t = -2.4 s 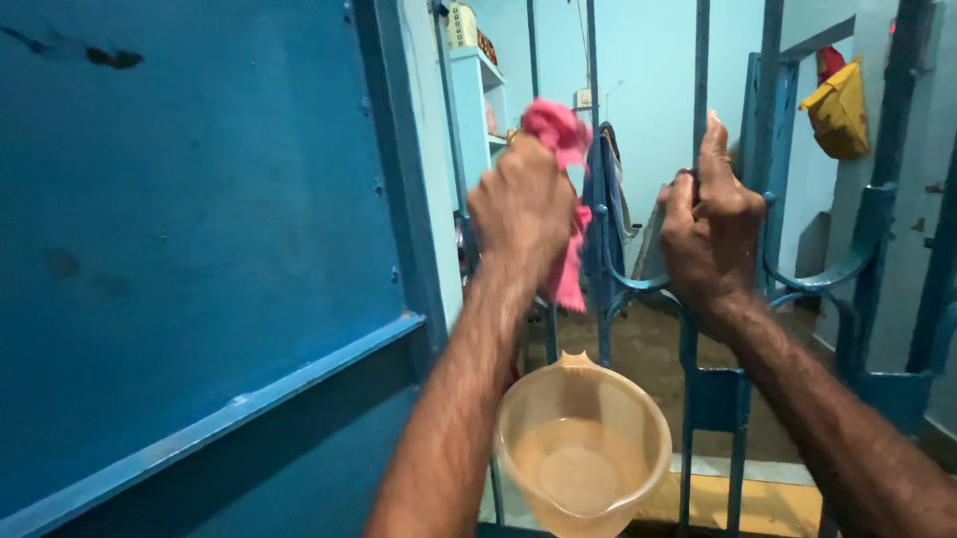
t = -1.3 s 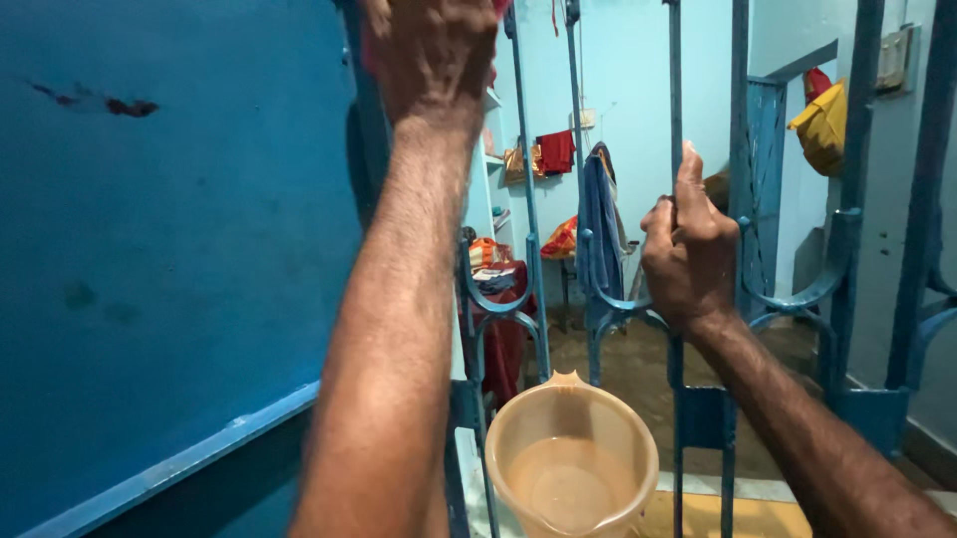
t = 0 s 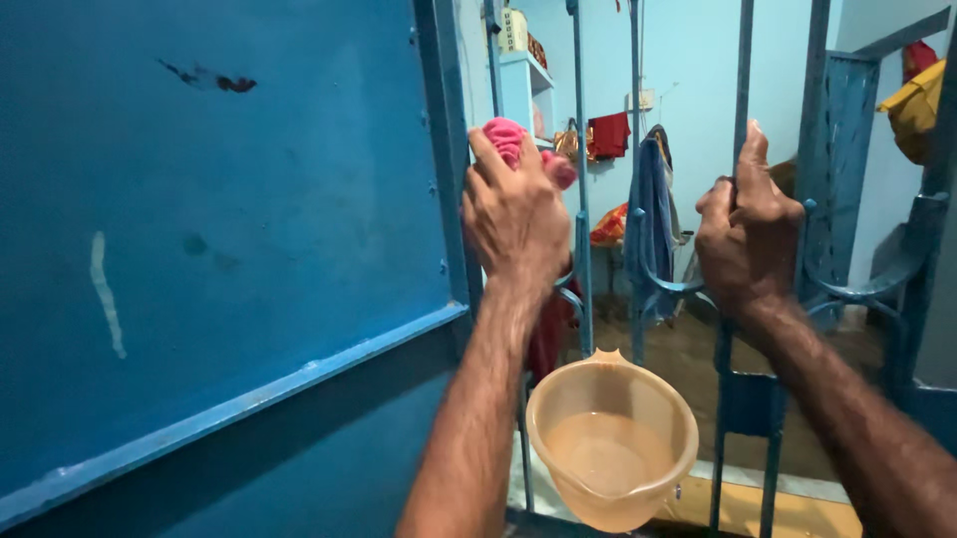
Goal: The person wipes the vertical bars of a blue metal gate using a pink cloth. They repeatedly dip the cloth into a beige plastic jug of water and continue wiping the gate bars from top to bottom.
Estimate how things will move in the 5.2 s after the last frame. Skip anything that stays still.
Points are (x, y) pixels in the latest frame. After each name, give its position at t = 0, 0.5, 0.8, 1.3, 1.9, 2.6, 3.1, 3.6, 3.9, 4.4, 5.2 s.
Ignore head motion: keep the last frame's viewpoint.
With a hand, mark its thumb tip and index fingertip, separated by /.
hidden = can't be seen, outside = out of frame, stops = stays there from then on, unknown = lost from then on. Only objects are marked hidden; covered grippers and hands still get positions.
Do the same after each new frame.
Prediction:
pink cloth: (519, 152) (459, 152) (467, 179) (514, 167) (462, 125) (477, 268) (521, 192) (477, 155) (521, 114) (550, 252) (548, 202)
left hand: (554, 158)/(518, 125) (504, 41)/(482, 8) (497, 91)/(480, 69) (517, 196)/(480, 156) (502, 58)/(479, 19) (516, 187)/(487, 151) (521, 244)/(487, 194) (509, 108)/(488, 51) (512, 153)/(495, 96) (526, 242)/(503, 191) (514, 160)/(504, 119)

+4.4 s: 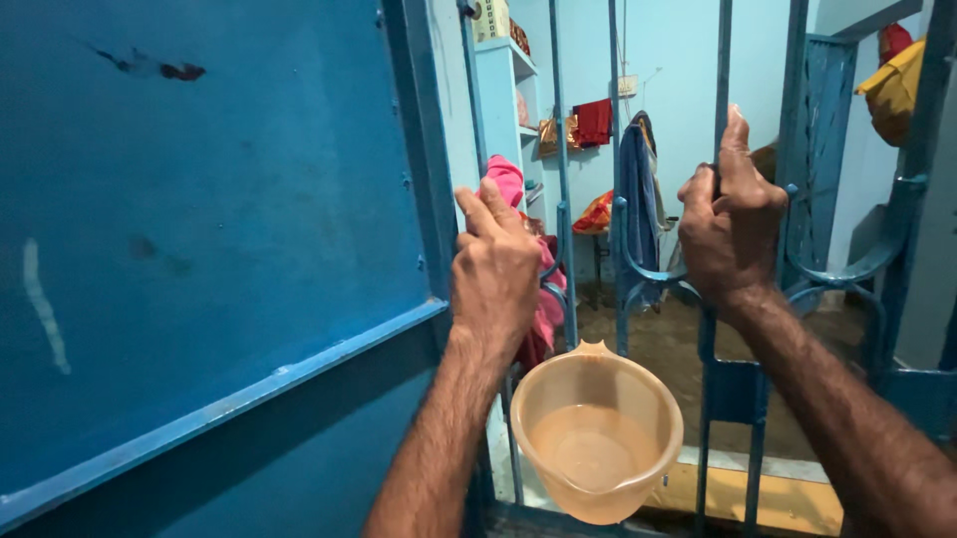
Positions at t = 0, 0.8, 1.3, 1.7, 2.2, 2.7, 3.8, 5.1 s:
pink cloth: (526, 247) (523, 196) (540, 255) (527, 251) (559, 236) (562, 263) (516, 282) (550, 296)
left hand: (503, 237)/(476, 186) (488, 153)/(475, 112) (524, 237)/(485, 189) (526, 304)/(503, 244) (567, 182)/(524, 147) (575, 270)/(546, 244) (492, 335)/(485, 300) (522, 289)/(521, 271)

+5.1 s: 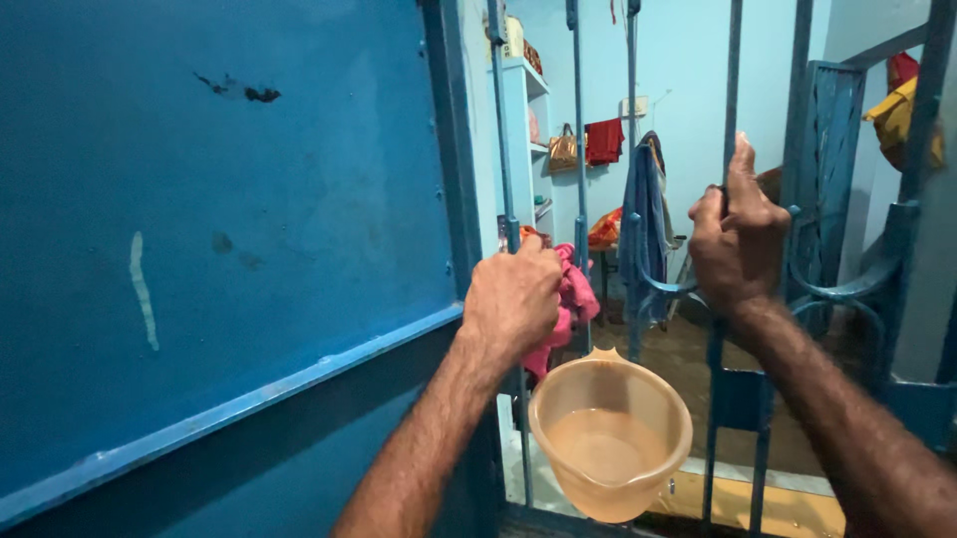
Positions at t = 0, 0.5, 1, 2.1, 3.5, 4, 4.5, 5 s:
pink cloth: (568, 302) (615, 259) (581, 331) (560, 296) (567, 282) (528, 416) (532, 406) (527, 420)
left hand: (542, 294)/(542, 278) (576, 226)/(573, 205) (553, 302)/(556, 265) (547, 351)/(549, 333) (571, 329)/(569, 318) (561, 347)/(562, 296) (550, 352)/(557, 306) (538, 333)/(544, 318)

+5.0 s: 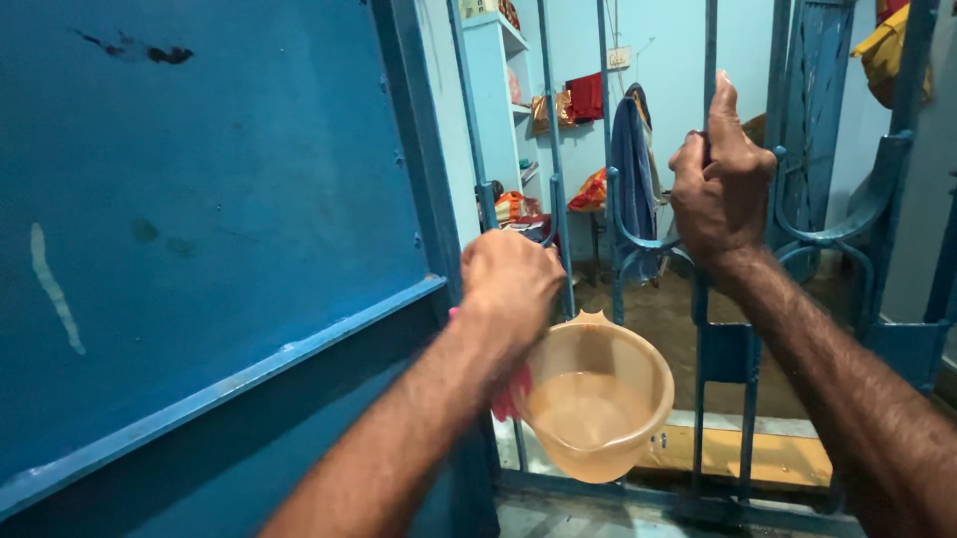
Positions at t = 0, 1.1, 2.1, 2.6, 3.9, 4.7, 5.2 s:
pink cloth: (513, 392) (553, 282) (526, 366) (514, 376) (515, 380) (523, 390) (523, 385)
left hand: (520, 301)/(526, 285) (553, 281)/(536, 230) (535, 315)/(541, 282) (540, 325)/(533, 293) (535, 326)/(528, 299) (526, 320)/(532, 297) (534, 321)/(537, 298)

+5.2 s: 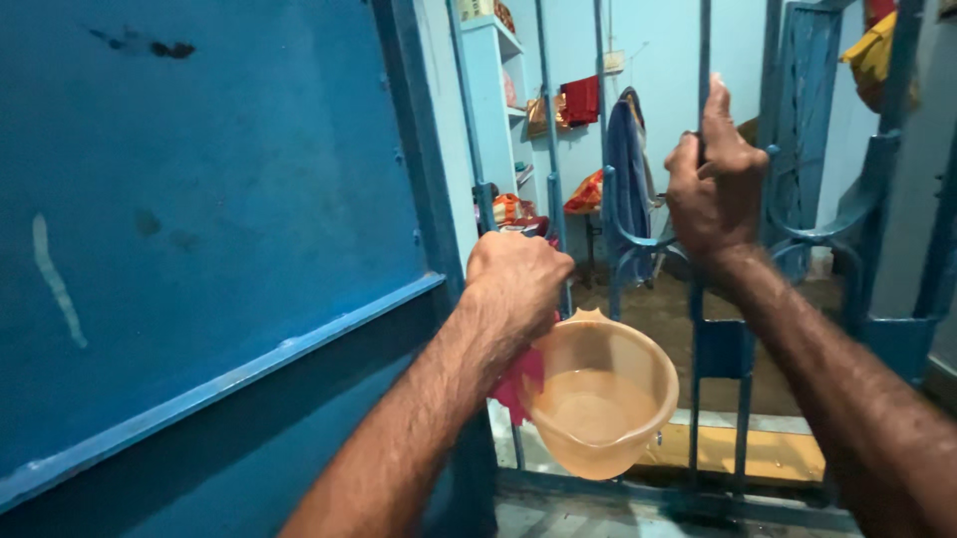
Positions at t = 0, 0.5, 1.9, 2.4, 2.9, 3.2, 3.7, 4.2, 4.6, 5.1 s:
pink cloth: (519, 380) (521, 378) (509, 382) (504, 367) (503, 364) (504, 364) (512, 359) (512, 369) (507, 394) (499, 402)
left hand: (530, 316)/(534, 294) (525, 309)/(532, 287) (530, 305)/(526, 299) (504, 316)/(497, 310) (489, 309)/(489, 306) (493, 311)/(494, 303) (502, 309)/(500, 293) (505, 324)/(506, 308) (498, 341)/(481, 312) (503, 347)/(490, 320)

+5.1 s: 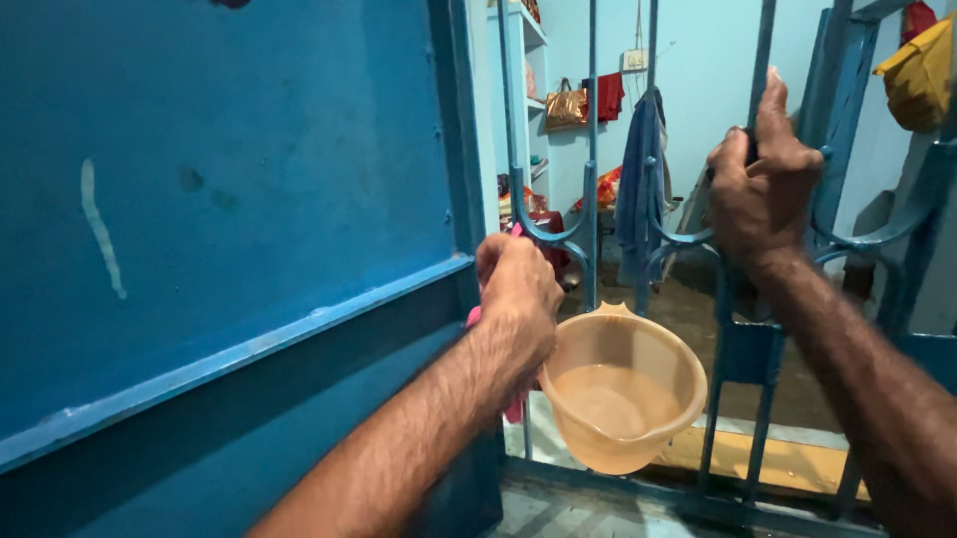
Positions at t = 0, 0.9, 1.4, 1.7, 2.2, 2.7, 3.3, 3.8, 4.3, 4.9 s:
pink cloth: (517, 392) (528, 374) (529, 376) (527, 372) (528, 374) (527, 373) (530, 359) stops
left hand: (524, 336)/(512, 309) (518, 323)/(517, 297) (522, 324)/(524, 308) (516, 322)/(517, 300) (521, 322)/(525, 306) (520, 317)/(525, 308) (521, 306)/(523, 298) (519, 311)/(522, 299) (524, 303)/(529, 297) (523, 302)/(529, 296)

